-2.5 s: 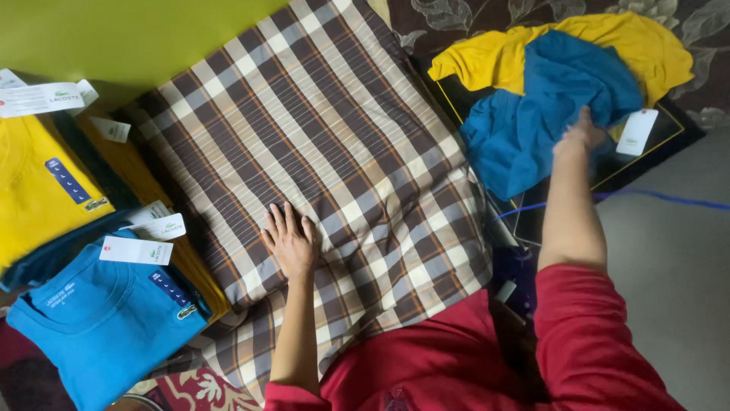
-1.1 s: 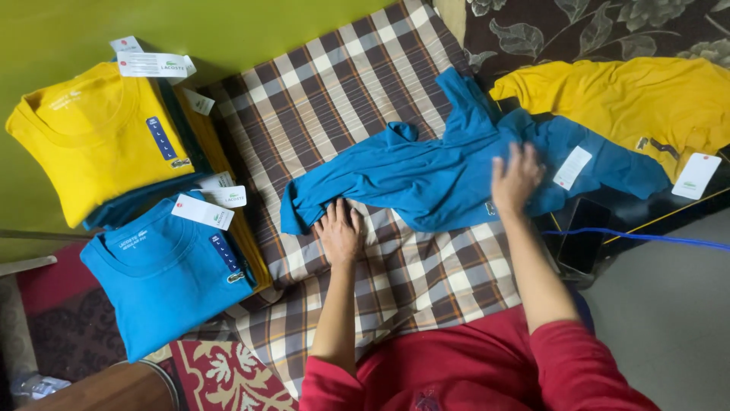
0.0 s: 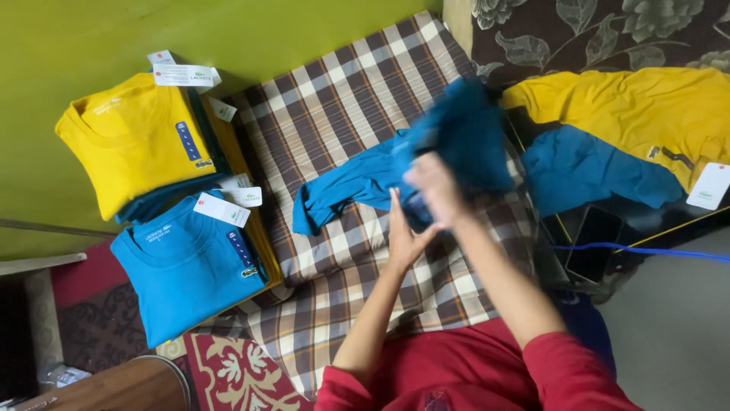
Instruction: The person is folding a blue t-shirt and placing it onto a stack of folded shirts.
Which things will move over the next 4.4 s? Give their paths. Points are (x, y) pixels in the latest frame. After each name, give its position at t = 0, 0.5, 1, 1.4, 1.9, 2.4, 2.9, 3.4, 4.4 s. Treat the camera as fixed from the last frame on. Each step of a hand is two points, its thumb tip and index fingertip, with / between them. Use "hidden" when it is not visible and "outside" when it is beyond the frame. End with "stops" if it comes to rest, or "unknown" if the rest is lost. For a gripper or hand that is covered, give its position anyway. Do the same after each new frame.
blue t-shirt: (424, 158) (335, 196) (349, 186) (394, 183) (381, 180) (332, 86) (372, 103) (374, 151) (358, 157)
left hand: (444, 229)/(392, 190) (314, 272)/(316, 281) (301, 213)/(287, 201) (278, 196)/(255, 189) (284, 169)/(276, 182) (256, 111)/(246, 101) (323, 140)/(328, 134) (330, 266)/(341, 248) (269, 265)/(267, 277)
right hand: (407, 178)/(415, 164) (431, 164)/(431, 158) (415, 130)/(420, 133) (533, 128)/(554, 118) (405, 121)/(413, 81) (434, 34)/(436, 24) (519, 116)/(535, 98) (527, 167)/(531, 159) (348, 194)/(344, 172)

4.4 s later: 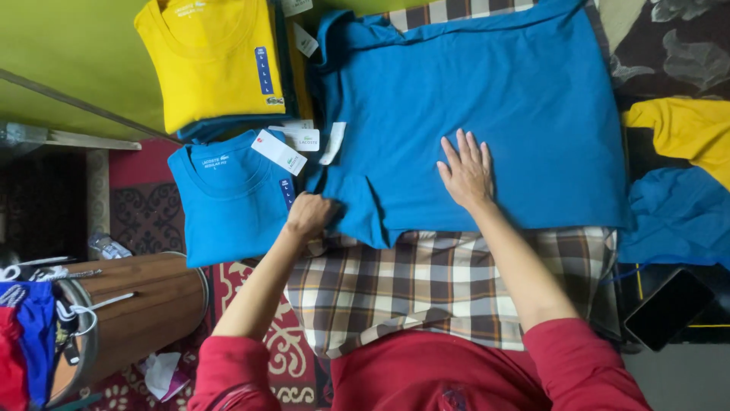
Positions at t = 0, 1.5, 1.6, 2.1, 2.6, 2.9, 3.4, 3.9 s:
left hand: (333, 207)/(327, 218) (383, 110)/(360, 91) (379, 104)/(356, 85) (352, 74)/(329, 70) (462, 81)/(451, 55) (395, 57)/(375, 38) (459, 101)/(443, 71) (425, 51)/(403, 30)
right hand: (438, 163)/(443, 138) (437, 102)/(442, 76) (444, 86)/(454, 62) (507, 52)/(523, 35) (509, 51)/(526, 35) (510, 49)/(525, 29) stops

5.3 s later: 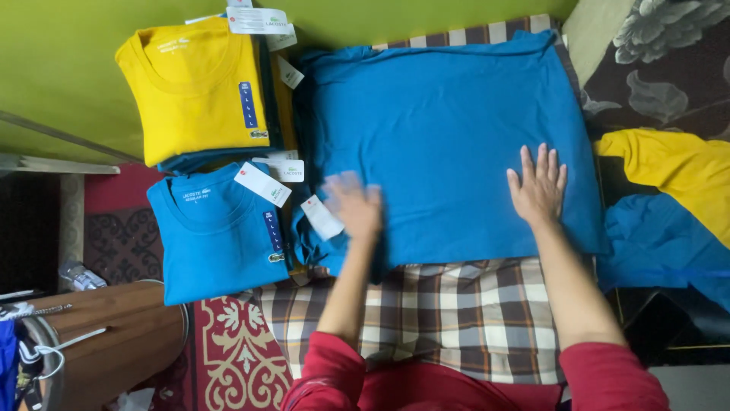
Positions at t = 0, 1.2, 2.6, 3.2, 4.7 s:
blue t-shirt: (445, 154) (447, 154) (456, 161) (461, 148) (469, 143)
left hand: (374, 188)/(350, 171) (495, 131)/(487, 102) (353, 220)/(335, 198) (330, 234)/(324, 219) (318, 191)/(309, 196)
right hand: (510, 172)/(525, 150) (515, 173)/(531, 148) (373, 231)/(367, 206) (549, 247)/(572, 204) (610, 189)/(625, 212)

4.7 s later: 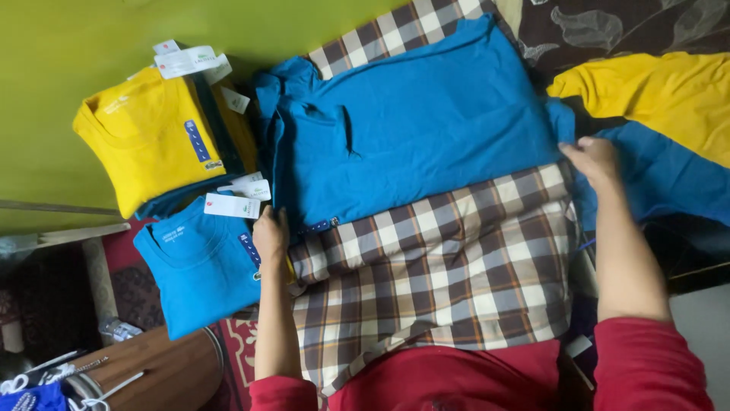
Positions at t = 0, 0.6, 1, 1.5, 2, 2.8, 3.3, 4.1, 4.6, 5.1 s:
blue t-shirt: (411, 131) (425, 154) (421, 163) (417, 172) (407, 162) (389, 170) (392, 166) (382, 176) (400, 172) (418, 163)
left hand: (282, 209)/(275, 215) (288, 230)/(282, 242) (281, 234)/(278, 246) (329, 235)/(321, 223) (304, 220)/(282, 205) (313, 220)/(296, 198) (313, 222)/(312, 214) (296, 210)/(292, 196) (330, 218)/(312, 200) (418, 213)/(406, 183)
right hand: (560, 144)/(579, 163) (623, 110)/(631, 131) (590, 125)/(614, 128) (530, 149)/(529, 134) (339, 245)/(322, 227) (297, 184)/(288, 163) (339, 155)/(346, 140) (326, 225)/(313, 205) (426, 196)/(424, 167) (471, 150)/(480, 124)

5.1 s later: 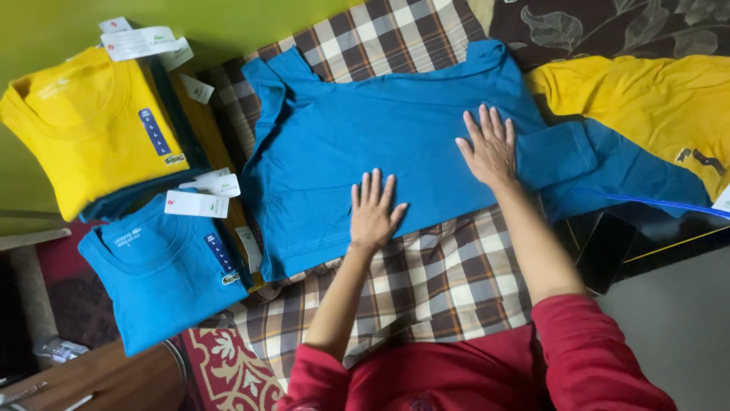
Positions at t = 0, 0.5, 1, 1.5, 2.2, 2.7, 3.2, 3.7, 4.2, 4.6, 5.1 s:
left hand: (407, 205)/(393, 175) (416, 186)/(407, 159) (414, 184)/(404, 157) (415, 181)/(406, 154) (414, 182)/(405, 156) (413, 183)/(405, 157) (413, 183)/(406, 158) (413, 184)/(403, 157) (317, 151)/(289, 135) (267, 151)/(240, 143) (260, 133)/(218, 111)
right hand: (457, 141)/(466, 114) (491, 83)/(496, 80) (489, 127)/(494, 97) (608, 91)/(604, 95) (579, 140)/(590, 134) (545, 100)/(556, 93) (522, 149)/(522, 136) (463, 159)/(467, 137) (431, 121)/(446, 95) (446, 104)/(461, 81) (498, 73)/(505, 48)

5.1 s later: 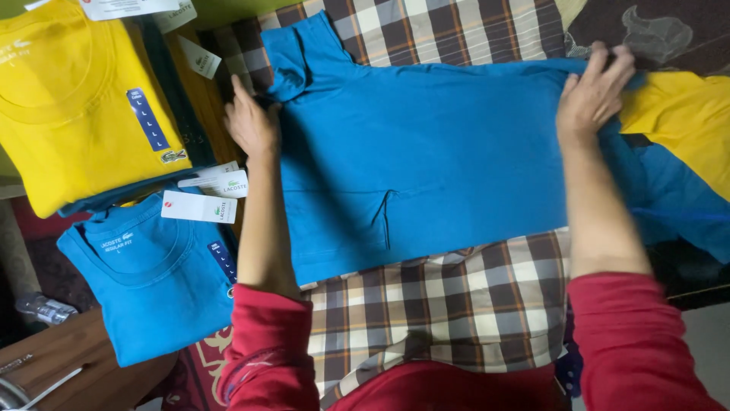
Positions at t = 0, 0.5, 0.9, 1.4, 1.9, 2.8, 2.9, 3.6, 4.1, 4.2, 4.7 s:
blue t-shirt: (439, 162) (442, 175) (443, 187) (446, 192) (442, 185) (466, 180) (468, 178) (465, 177) (452, 186) (451, 186) (442, 191)
left hand: (278, 106)/(231, 77) (237, 136)/(241, 139) (276, 211)/(267, 217) (277, 155)/(285, 175) (287, 193)/(272, 197) (445, 196)/(435, 200) (452, 195)/(438, 200) (468, 176)/(464, 147) (303, 169)/(271, 154) (319, 168)/(280, 155) (345, 178)/(330, 155)
right hand: (576, 72)/(599, 45) (669, 79)/(665, 71) (647, 155)/(661, 120) (354, 162)/(351, 137) (380, 183)/(370, 170) (633, 149)/(618, 150) (649, 134)/(636, 126) (505, 126)/(502, 106) (455, 137)/(465, 106) (455, 139)/(465, 106) (368, 161)/(364, 134)

